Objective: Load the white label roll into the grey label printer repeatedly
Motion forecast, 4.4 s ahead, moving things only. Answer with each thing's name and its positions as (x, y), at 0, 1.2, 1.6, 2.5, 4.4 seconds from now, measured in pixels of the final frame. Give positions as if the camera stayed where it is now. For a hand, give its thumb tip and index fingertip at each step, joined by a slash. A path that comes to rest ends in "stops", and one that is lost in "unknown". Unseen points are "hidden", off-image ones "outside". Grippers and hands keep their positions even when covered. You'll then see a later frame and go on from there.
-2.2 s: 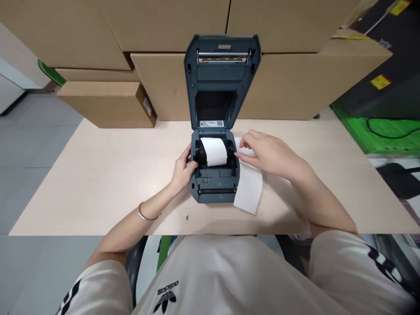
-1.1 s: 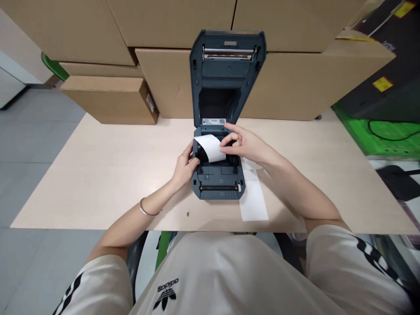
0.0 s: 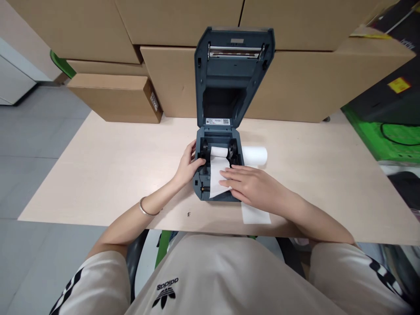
left hand: (204, 161)/(201, 139) (198, 152)/(200, 138) (183, 143)/(195, 139) (200, 151)/(202, 140) (202, 159)/(201, 135)
right hand: (229, 184)/(219, 185) (262, 110)/(256, 95) (275, 93)/(241, 91) (246, 149)/(236, 110) (218, 151)/(212, 153)

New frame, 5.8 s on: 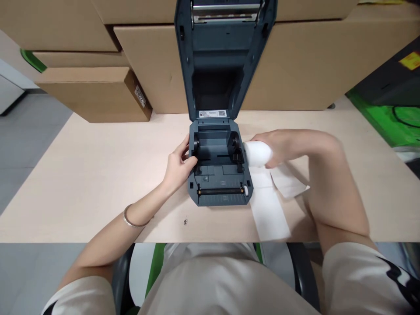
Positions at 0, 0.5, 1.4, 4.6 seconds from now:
large white label roll: (258, 153) (230, 141) (213, 148) (216, 146)
left hand: (194, 159)/(193, 131) (196, 159)/(193, 131) (196, 159)/(195, 130) (190, 137)/(197, 125)
right hand: (264, 167)/(250, 155) (232, 165)/(214, 129) (214, 188)/(207, 159) (244, 121)/(230, 98)

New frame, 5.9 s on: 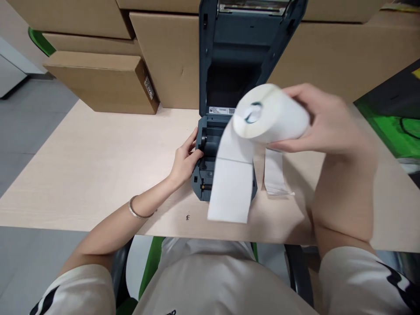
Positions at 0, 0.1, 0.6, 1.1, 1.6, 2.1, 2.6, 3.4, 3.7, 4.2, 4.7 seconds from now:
small white paper roll: (279, 146) (279, 146) (279, 146) (257, 143) (228, 138) (223, 143) (223, 138) (224, 140) (223, 143) stops
large white label roll: (271, 115) (288, 109) (260, 133) stops
right hand: (264, 142)/(264, 105) (279, 137)/(279, 102) (255, 145)/(253, 128) unknown

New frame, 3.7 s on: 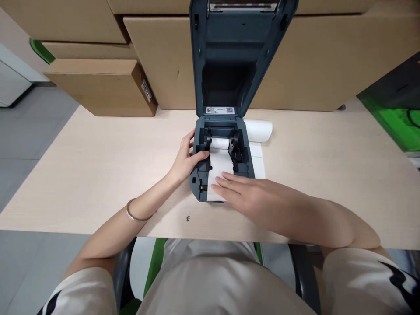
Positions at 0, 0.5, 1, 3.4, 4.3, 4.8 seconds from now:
small white paper roll: (220, 144) (220, 147) (220, 146) (220, 146) (258, 142) (282, 139)
right hand: (240, 194)/(213, 187) (236, 205)/(223, 199) (229, 206)/(227, 201) (247, 99)/(246, 97) unknown

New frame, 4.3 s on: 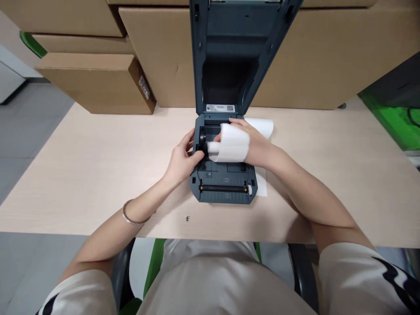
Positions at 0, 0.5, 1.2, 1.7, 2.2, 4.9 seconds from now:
grey label printer: (222, 136) (222, 136) (222, 136) (222, 136) (223, 135) (229, 152)
small white paper roll: (255, 141) (284, 138) (283, 144) stops
large white label roll: (261, 129) (261, 129) (259, 129) (283, 161) (221, 138) hidden
left hand: (203, 153)/(202, 128) (202, 153)/(200, 127) (200, 152)/(201, 127) (199, 152)/(201, 126) (199, 151)/(198, 126) (174, 131)/(189, 123)

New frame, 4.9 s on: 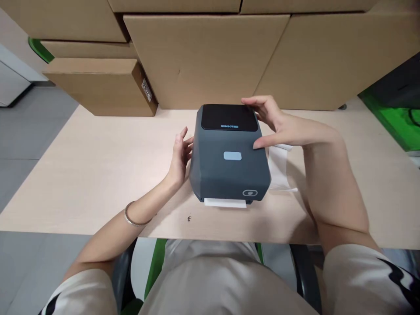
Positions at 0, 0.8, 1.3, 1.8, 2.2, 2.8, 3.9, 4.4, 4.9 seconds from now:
grey label printer: (230, 153) (228, 155) (227, 155) (226, 138) stops
small white paper roll: (283, 147) (283, 147) (283, 147) (283, 147) (283, 147) (283, 147) (283, 147) (280, 142) (257, 140)
large white label roll: hidden hidden hidden (222, 141) (222, 141) (222, 144) (263, 132) stops
left hand: (176, 132)/(190, 124) (193, 139)/(197, 119) unknown
right hand: (248, 145)/(237, 103) (258, 157)/(240, 105) (254, 162)/(236, 101) (253, 125)/(243, 95) (249, 95)/(241, 95) (218, 157)/(214, 135) (257, 143)/(257, 129) (278, 149)/(280, 140) unknown

